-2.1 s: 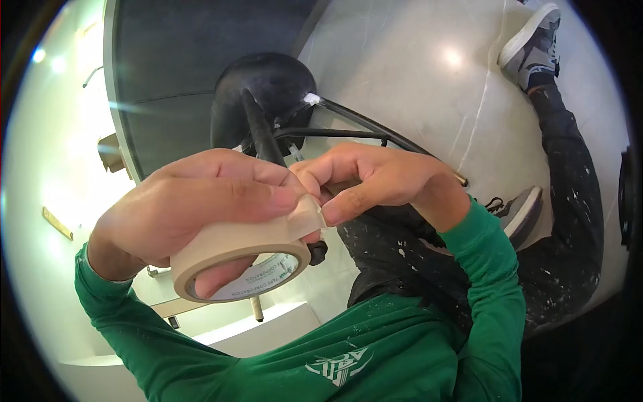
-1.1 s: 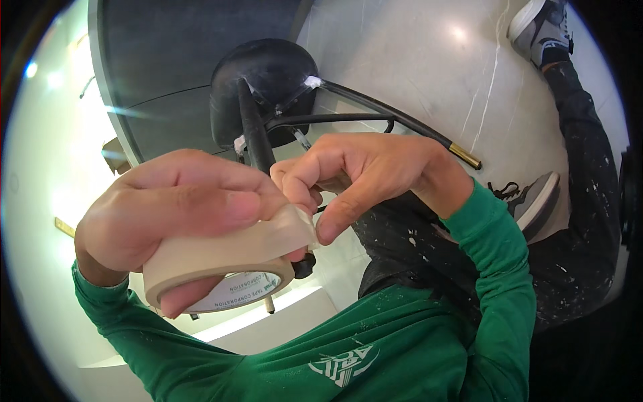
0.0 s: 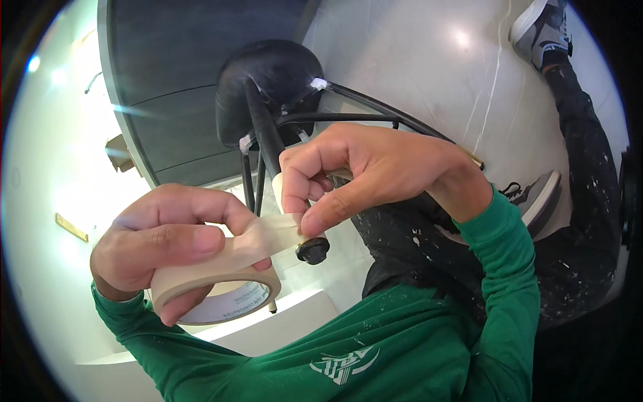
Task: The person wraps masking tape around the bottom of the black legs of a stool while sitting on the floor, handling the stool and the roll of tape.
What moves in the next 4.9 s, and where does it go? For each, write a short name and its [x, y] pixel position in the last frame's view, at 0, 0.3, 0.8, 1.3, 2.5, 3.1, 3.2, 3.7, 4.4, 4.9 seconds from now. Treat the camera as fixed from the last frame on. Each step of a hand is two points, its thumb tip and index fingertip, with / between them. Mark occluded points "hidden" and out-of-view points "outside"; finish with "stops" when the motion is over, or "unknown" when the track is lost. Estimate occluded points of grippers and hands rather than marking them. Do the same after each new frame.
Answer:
roll of masking tape: [216, 287] [218, 293] [234, 299] [271, 296] [300, 281] [272, 289] [273, 291] [292, 292] [279, 277] [282, 274]
left hand: [211, 229]/[245, 257] [216, 240]/[251, 261] [244, 267]/[273, 275] [298, 260]/[298, 282] [319, 258]/[326, 260] [276, 271]/[295, 275] [280, 271]/[298, 276] [307, 282]/[317, 278] [286, 263]/[302, 268] [287, 251]/[302, 266]
right hand: [306, 236]/[295, 224] [308, 234]/[298, 222] [318, 235]/[268, 181] [350, 247]/[324, 226] [365, 243]/[320, 226] [365, 249]/[347, 221] [364, 250]/[349, 216] [365, 249]/[343, 231] [362, 251]/[310, 245] [359, 249]/[324, 252]

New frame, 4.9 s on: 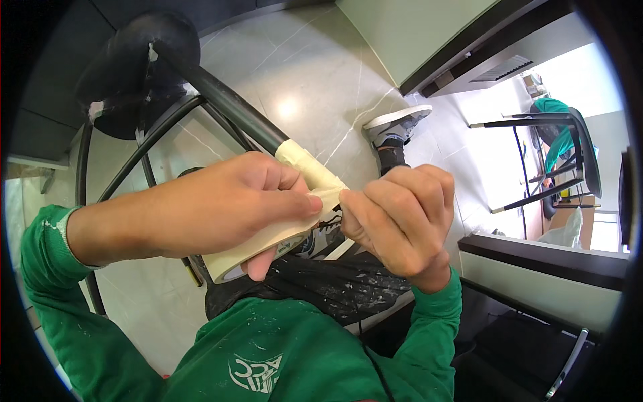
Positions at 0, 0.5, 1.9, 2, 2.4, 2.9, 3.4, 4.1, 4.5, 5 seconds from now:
roll of masking tape: [261, 247] [263, 253] [263, 227] [263, 226] [256, 241] [259, 254] [258, 256] [265, 258] [268, 261] [287, 253]
left hand: [317, 202]/[293, 231] [321, 216]/[293, 232] [333, 177]/[304, 217] [334, 176]/[305, 216] [324, 189]/[299, 229] [326, 204]/[299, 234] [320, 209]/[293, 235] [318, 229]/[294, 241] [319, 231]/[301, 239] [323, 225]/[312, 229]
right hand: [361, 202]/[359, 196] [355, 209]/[360, 190] [354, 194]/[364, 182] [353, 194]/[363, 182] [354, 188]/[359, 174] [357, 191]/[363, 178] [356, 204]/[358, 183] [352, 208]/[348, 189] [351, 206]/[344, 195] [360, 210]/[341, 201]

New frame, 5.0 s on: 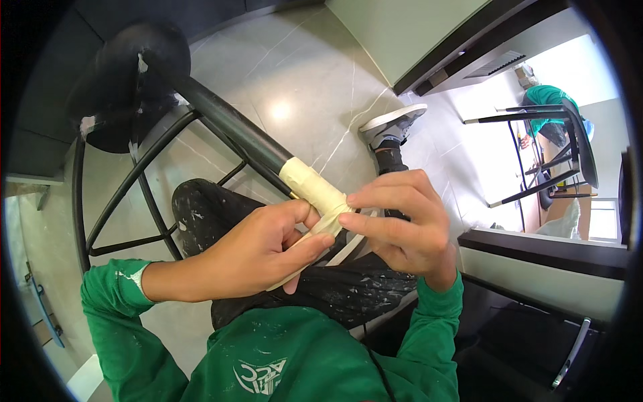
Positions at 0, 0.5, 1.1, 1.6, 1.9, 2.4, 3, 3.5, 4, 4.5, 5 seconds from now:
roll of masking tape: [296, 269] [315, 244] [319, 243] [308, 244] [310, 245] [289, 248] [346, 248] [351, 252] [353, 249] [405, 253] [448, 254]
left hand: [332, 240]/[320, 243] [335, 232]/[331, 224] [327, 223]/[328, 198] [326, 217]/[326, 212] [327, 218]/[323, 215] [321, 215]/[317, 211] [310, 225]/[311, 176] [316, 223]/[315, 212] [336, 193]/[340, 184] [339, 190]/[371, 173] [353, 136]/[364, 182]
right hand: [368, 222]/[350, 216] [365, 242]/[365, 233] [314, 246]/[333, 221] [330, 221]/[337, 219] [328, 221]/[328, 220] [307, 222]/[299, 225] [364, 235]/[357, 237] [368, 244]/[361, 244] [377, 243]/[371, 241] [397, 231]/[387, 228] [467, 257]/[470, 251]

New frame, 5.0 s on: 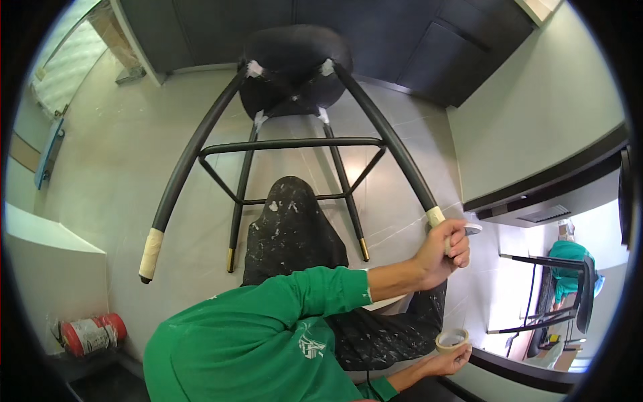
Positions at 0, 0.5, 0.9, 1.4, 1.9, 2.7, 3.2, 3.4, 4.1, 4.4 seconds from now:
roll of masking tape: [452, 341] hidden hidden hidden hidden hidden hidden hidden outside outside
black stool with gold-tipped legs: [293, 136] [293, 136] [293, 136] [293, 136] [293, 136] [291, 123] [315, 115] [366, 78] hidden [471, 42]
left hand: [460, 215]/[454, 243] [429, 199]/[447, 219] [443, 191]/[438, 218] [242, 179]/[245, 176] [183, 111]/[196, 111] [256, 78]/[246, 83] [239, 27]/[221, 34] outside outside [353, 42]/[353, 51]
right hand: [466, 347]/[469, 345] [438, 360]/[441, 362] [405, 355]/[412, 357] [480, 324]/[478, 312] [445, 185]/[424, 194] [405, 220]/[407, 216] [397, 346]/[413, 303] outside/[437, 353] outside outside

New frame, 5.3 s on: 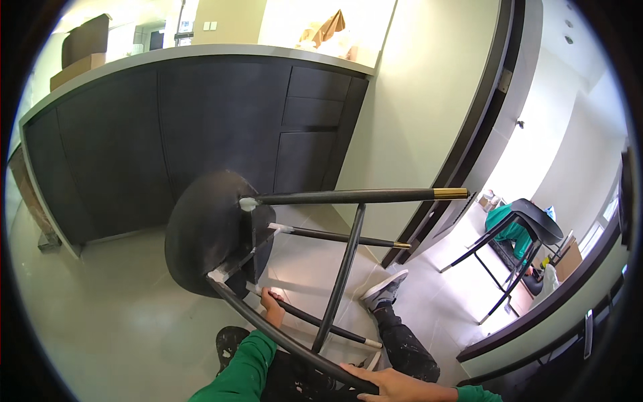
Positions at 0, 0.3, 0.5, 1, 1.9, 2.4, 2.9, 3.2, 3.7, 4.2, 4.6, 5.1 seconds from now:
black stool with gold-tipped legs: [291, 256] [295, 263] [289, 261] [285, 273] [277, 285] [270, 284] [262, 276] [244, 269] [245, 268] [298, 273] [321, 292] [322, 289]
left hand: [266, 288]/[267, 293] [270, 293]/[270, 298] [272, 292]/[273, 298] [234, 313]/[260, 310] [265, 336]/[262, 331] [260, 338]/[259, 339] [254, 331]/[256, 333] [258, 320]/[264, 324] [261, 316]/[268, 319] [313, 347]/[314, 347] [379, 294]/[377, 284] [397, 278]/[386, 282]
right hand: [360, 399]/[346, 364] [345, 392]/[336, 361] [344, 389]/[334, 356] [336, 396]/[327, 360] [467, 196]/[463, 223] [454, 209]/[454, 239] [430, 213]/[432, 244] [411, 227]/[416, 255] [414, 255]/[417, 278] [422, 274]/[414, 294] [458, 351]/[453, 349] outside

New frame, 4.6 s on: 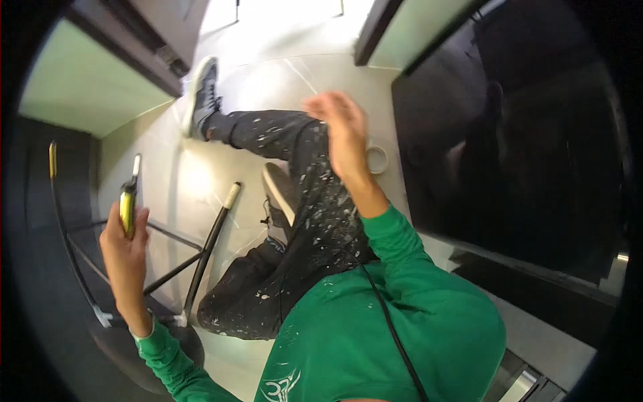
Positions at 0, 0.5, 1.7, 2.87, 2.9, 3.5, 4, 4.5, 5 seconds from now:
roll of masking tape: [375, 160] [378, 154] [123, 276] [160, 269] [159, 270] [160, 269] [160, 267] stops
black stool with gold-tipped legs: [141, 276] [133, 288] [131, 303] stops
left hand: [142, 216]/[129, 216] [115, 203]/[129, 201] [113, 246]/[115, 233] [115, 226]/[115, 222] [115, 227]/[115, 223] [112, 225]/[119, 221] [110, 225]/[117, 219] [112, 221]/[120, 217] [118, 218]/[125, 222]
right hand: [325, 99]/[316, 101] [377, 168]/[381, 161] [192, 266]/[176, 255] [160, 246]/[170, 238] [159, 247]/[169, 240] [159, 244]/[173, 239] [160, 244]/[174, 239] [161, 236]/[177, 233] [164, 232]/[178, 228]

